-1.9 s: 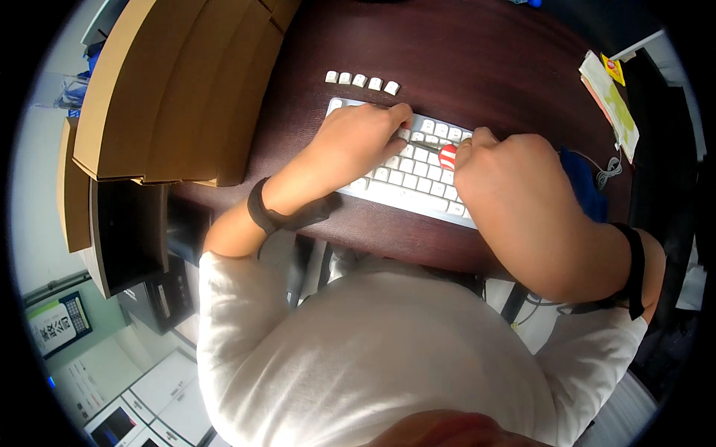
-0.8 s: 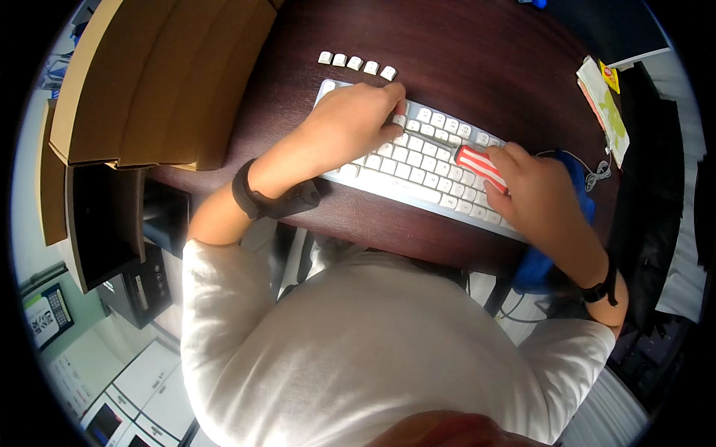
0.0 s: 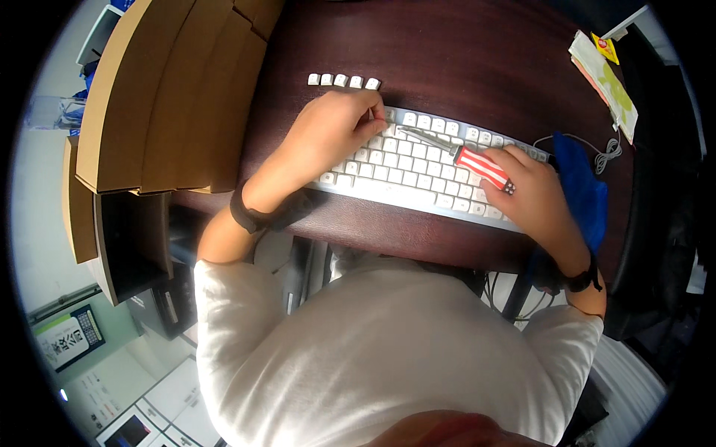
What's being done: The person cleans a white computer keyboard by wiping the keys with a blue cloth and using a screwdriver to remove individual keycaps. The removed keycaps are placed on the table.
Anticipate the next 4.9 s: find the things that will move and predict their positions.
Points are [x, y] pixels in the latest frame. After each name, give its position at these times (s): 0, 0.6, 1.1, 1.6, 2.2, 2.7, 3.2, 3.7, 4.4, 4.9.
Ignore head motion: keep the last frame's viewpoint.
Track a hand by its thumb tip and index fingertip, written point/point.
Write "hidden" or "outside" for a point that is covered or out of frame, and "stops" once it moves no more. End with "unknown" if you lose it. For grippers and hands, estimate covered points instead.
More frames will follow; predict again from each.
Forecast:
red and white striped screwdriver: [460, 154] [473, 155] [484, 158] [477, 160] [452, 154] [448, 151] [453, 153] [461, 163] [474, 162] [470, 158]
white keycap: [388, 130] [384, 126] [385, 83] [389, 88] stops
white keycap: [401, 134] [401, 134] [401, 134] [401, 134] [401, 134] [401, 132] [401, 132] [400, 128] [405, 89] [401, 92]
left hand: [383, 128]/[377, 115] [379, 129]/[377, 115] [383, 86]/[382, 77] [384, 105]/[382, 87] [394, 144]/[393, 122] [397, 144]/[394, 123] [399, 135]/[392, 124] [398, 135]/[395, 120] [402, 90]/[400, 80] [399, 96]/[399, 82]
right hand: [484, 182]/[486, 154] [497, 184]/[500, 158] [507, 188]/[511, 162] [502, 191]/[505, 163] [495, 190]/[494, 161] [495, 188]/[492, 160] [500, 186]/[494, 159] [482, 192]/[487, 165] [496, 191]/[501, 165] [496, 188]/[500, 161]

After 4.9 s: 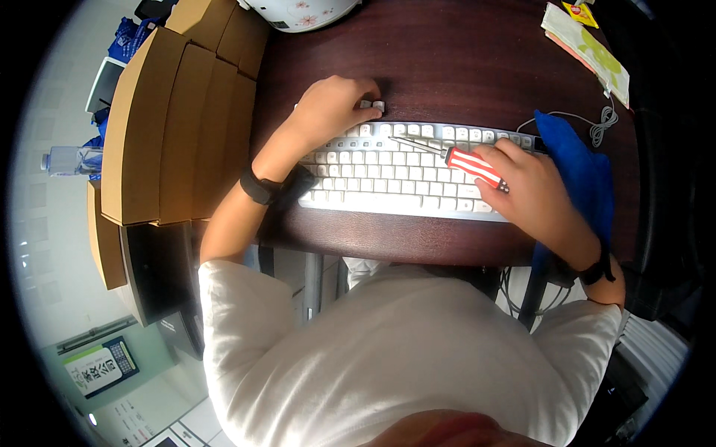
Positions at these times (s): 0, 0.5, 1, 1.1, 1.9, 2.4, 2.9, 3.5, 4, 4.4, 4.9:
red and white striped screwdriver: [451, 156] [445, 159] [435, 154] [434, 154] [449, 150] [416, 150] [434, 146] [434, 149] [466, 168] [464, 169] [496, 94]
white keycap: [392, 144] [392, 144] [392, 144] [392, 144] [394, 144] [393, 144] [396, 144] [396, 143] [395, 145] [397, 145] [395, 106]
left hand: [377, 111]/[376, 97] [390, 158]/[386, 137] [393, 158]/[392, 136] [394, 158]/[393, 136] [398, 155]/[397, 136] [394, 155]/[394, 138] [396, 152]/[398, 137] [396, 154]/[396, 139] [396, 156]/[397, 138] [397, 152]/[397, 138] [392, 110]/[393, 102]
right hand: [482, 182]/[481, 154] [495, 181]/[485, 160] [488, 182]/[476, 154] [489, 182]/[477, 155] [499, 164]/[489, 144] [479, 172]/[454, 152] [487, 153]/[468, 131] [485, 168]/[468, 147] [500, 190]/[487, 155] [492, 191]/[485, 161] [511, 126]/[512, 98]

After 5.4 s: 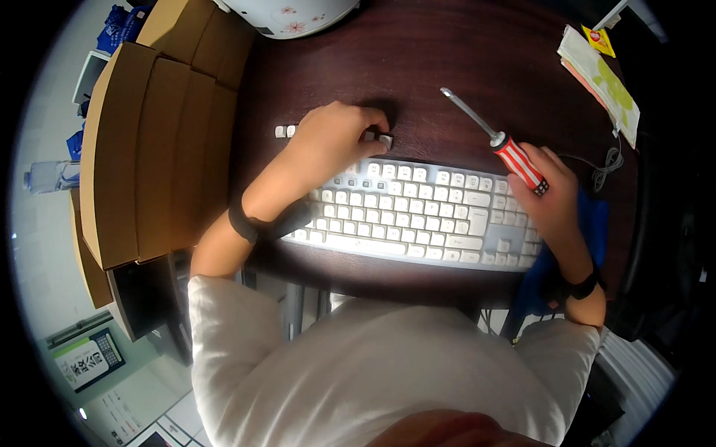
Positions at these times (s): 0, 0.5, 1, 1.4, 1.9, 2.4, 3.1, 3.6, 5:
red and white striped screwdriver: [500, 142] [537, 139] [511, 118] [487, 158] [475, 217] [465, 219] [446, 217] [456, 215] [500, 188]
white keycap: [395, 188] [395, 188] [395, 188] [395, 188] [399, 189] [411, 189] [412, 189] [415, 189] [401, 142]
left hand: [381, 144]/[382, 130] [378, 187]/[378, 170] [385, 204]/[385, 182] [394, 200]/[396, 180] [390, 199]/[389, 183] [397, 195]/[389, 183] [399, 195]/[389, 181] [403, 193]/[393, 179] [398, 144]/[396, 132]
right hand: [513, 176]/[520, 144] [533, 170]/[540, 140] [515, 155]/[525, 127] [506, 188]/[509, 158] [510, 247]/[508, 210] [502, 250]/[502, 216] [496, 244]/[485, 213] [500, 241]/[494, 216] [515, 215]/[521, 183]

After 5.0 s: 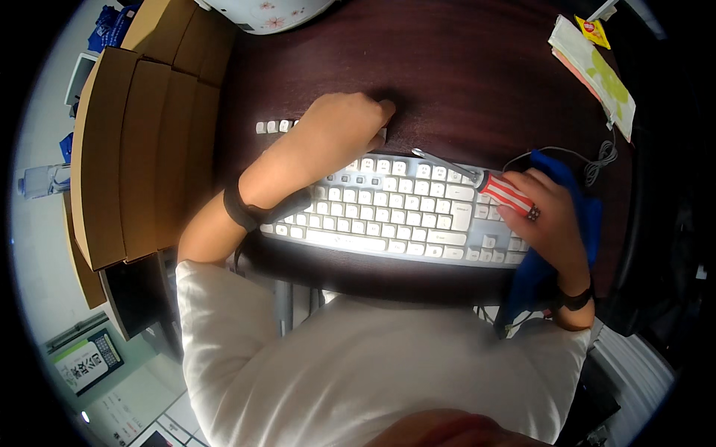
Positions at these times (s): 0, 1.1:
red and white striped screwdriver: [484, 181] [452, 211]
left hand: [378, 137]/[377, 124] [393, 197]/[387, 173]
right hand: [501, 209]/[506, 176] [500, 237]/[491, 205]

